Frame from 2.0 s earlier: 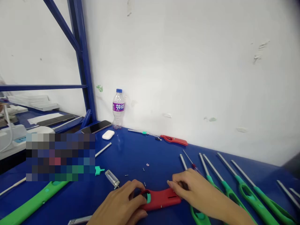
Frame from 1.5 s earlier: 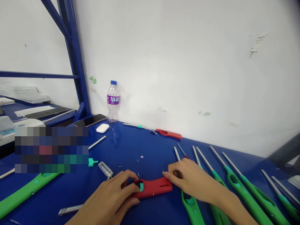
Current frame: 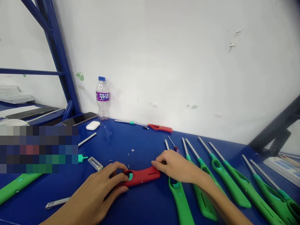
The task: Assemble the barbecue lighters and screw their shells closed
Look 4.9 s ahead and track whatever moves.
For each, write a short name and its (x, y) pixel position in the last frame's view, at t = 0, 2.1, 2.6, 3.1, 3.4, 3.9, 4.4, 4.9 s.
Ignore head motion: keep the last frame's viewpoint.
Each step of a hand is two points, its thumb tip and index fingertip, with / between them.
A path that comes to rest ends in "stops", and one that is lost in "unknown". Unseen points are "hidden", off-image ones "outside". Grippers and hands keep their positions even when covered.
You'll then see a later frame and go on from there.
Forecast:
red barbecue lighter: (136, 178) (131, 181) (131, 181) (131, 181) (131, 181) (133, 179) (135, 179) (135, 179)
green barbecue lighter: (21, 182) hidden hidden (17, 187) (20, 186) (20, 182) stops
right hand: (151, 162)/(168, 167) (150, 160)/(154, 170) (150, 160)/(153, 170) (150, 160)/(152, 169) (150, 161)/(151, 169) (149, 159)/(153, 169) (146, 163)/(161, 174) (145, 160)/(163, 172)

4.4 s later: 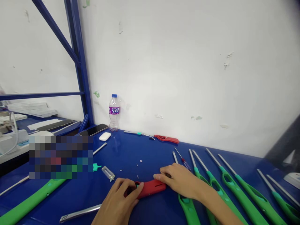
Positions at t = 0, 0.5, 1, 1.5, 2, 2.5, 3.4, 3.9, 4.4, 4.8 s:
small purple-handled screwdriver: (183, 160) (183, 160) (183, 160) (182, 157) (182, 147) (174, 158) stops
left hand: (133, 196)/(145, 187) (132, 196)/(147, 185) (133, 196)/(146, 186) (133, 196)/(148, 184) (136, 197)/(147, 183) (138, 195)/(149, 184) stops
right hand: (155, 173)/(170, 186) (154, 171)/(172, 183) (159, 179)/(171, 185) (182, 157)/(188, 158) (184, 145)/(186, 145) (173, 147)/(168, 150) (172, 150)/(169, 153) stops

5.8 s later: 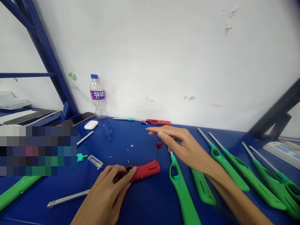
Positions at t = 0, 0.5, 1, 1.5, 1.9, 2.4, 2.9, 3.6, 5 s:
small purple-handled screwdriver: (158, 145) (161, 145) (162, 145) (162, 145) (162, 147) (162, 147) (160, 142) (163, 146) (154, 155)
left hand: (128, 181)/(138, 168) (129, 179)/(139, 167) (128, 180)/(139, 168) (128, 179)/(139, 168) (129, 179)/(140, 167) (128, 180)/(139, 167) (128, 180)/(140, 168) (131, 181)/(139, 168) (134, 183)/(137, 177)
right hand: (156, 135)/(146, 132) (160, 133)/(150, 131) (161, 138)/(157, 138) (163, 133)/(159, 137) (161, 142)/(161, 138) (158, 144)/(160, 137) (155, 145)/(151, 145) (151, 159)/(161, 152) (158, 145)/(153, 149)

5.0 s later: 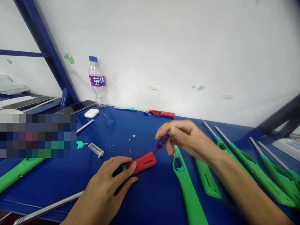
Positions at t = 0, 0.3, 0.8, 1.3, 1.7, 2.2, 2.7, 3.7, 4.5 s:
green barbecue lighter: (181, 171) (181, 171) (181, 171) (181, 171) (181, 171) (181, 171) (181, 171) (192, 158) (179, 150)
small purple-handled screwdriver: (160, 145) (161, 144) (162, 141) (165, 139) (163, 139) (165, 141) (161, 125) (150, 136) (150, 136)
left hand: (136, 173)/(139, 167) (134, 171)/(137, 167) (135, 172)/(138, 167) (135, 173)/(137, 165) (135, 173)/(137, 166) (135, 174)/(136, 164) (135, 173)/(137, 162) stops
right hand: (165, 134)/(158, 139) (163, 141)/(165, 133) (161, 134)/(163, 129) (161, 133)/(164, 128) (160, 131)/(159, 132) (159, 131)/(158, 133) (158, 126)/(163, 126) (170, 120)/(170, 128) (178, 112)/(173, 118)

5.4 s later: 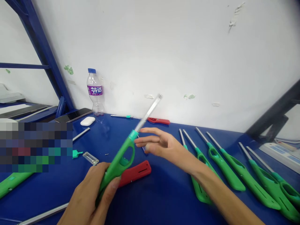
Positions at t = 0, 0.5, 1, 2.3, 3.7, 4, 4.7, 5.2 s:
red barbecue lighter: (129, 176) (126, 165) (157, 133) (158, 138) stops
green barbecue lighter: (122, 159) (107, 156) (90, 153) (126, 164) (128, 175) (128, 181) (129, 186) (129, 185)
small purple-handled screwdriver: (143, 147) (143, 147) (143, 147) (143, 147) (147, 143) (148, 143) (141, 158) (138, 162)
tiny silver screw: (126, 159) (126, 159) (126, 159) (126, 159) (126, 159) (126, 159) (126, 159) (132, 169)
right hand: (143, 146)/(139, 135) (129, 172)/(125, 154) (162, 136)/(163, 131) (145, 164)/(147, 166) (150, 151)/(143, 153) (142, 149)/(139, 145) (138, 165)/(136, 160) (133, 168)/(133, 167)

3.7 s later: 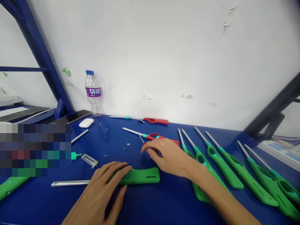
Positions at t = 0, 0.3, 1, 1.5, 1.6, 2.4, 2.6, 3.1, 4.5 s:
green barbecue lighter: (127, 176) (126, 182) (128, 187) (128, 186) (127, 186) (121, 173) stops
small purple-handled screwdriver: (144, 144) (145, 144) (139, 159) (137, 162) (137, 161) (144, 150) (146, 149) (151, 151) (152, 154)
tiny silver screw: (124, 161) (124, 161) (124, 161) (131, 170) hidden hidden hidden hidden hidden
left hand: (124, 187)/(131, 168) (121, 182)/(127, 171) (123, 185)/(129, 164) (123, 183)/(128, 167) (124, 184)/(128, 169) (125, 180)/(127, 165) (121, 176)/(128, 162) (121, 175)/(129, 161) (124, 178)/(130, 163)
right hand: (149, 151)/(142, 154) (141, 150)/(137, 146) (137, 165)/(135, 161) (132, 169)/(132, 168) (133, 168)/(133, 167) (137, 157)/(135, 156) (138, 155)/(137, 155) (143, 159)/(149, 158) (144, 167)/(150, 163)

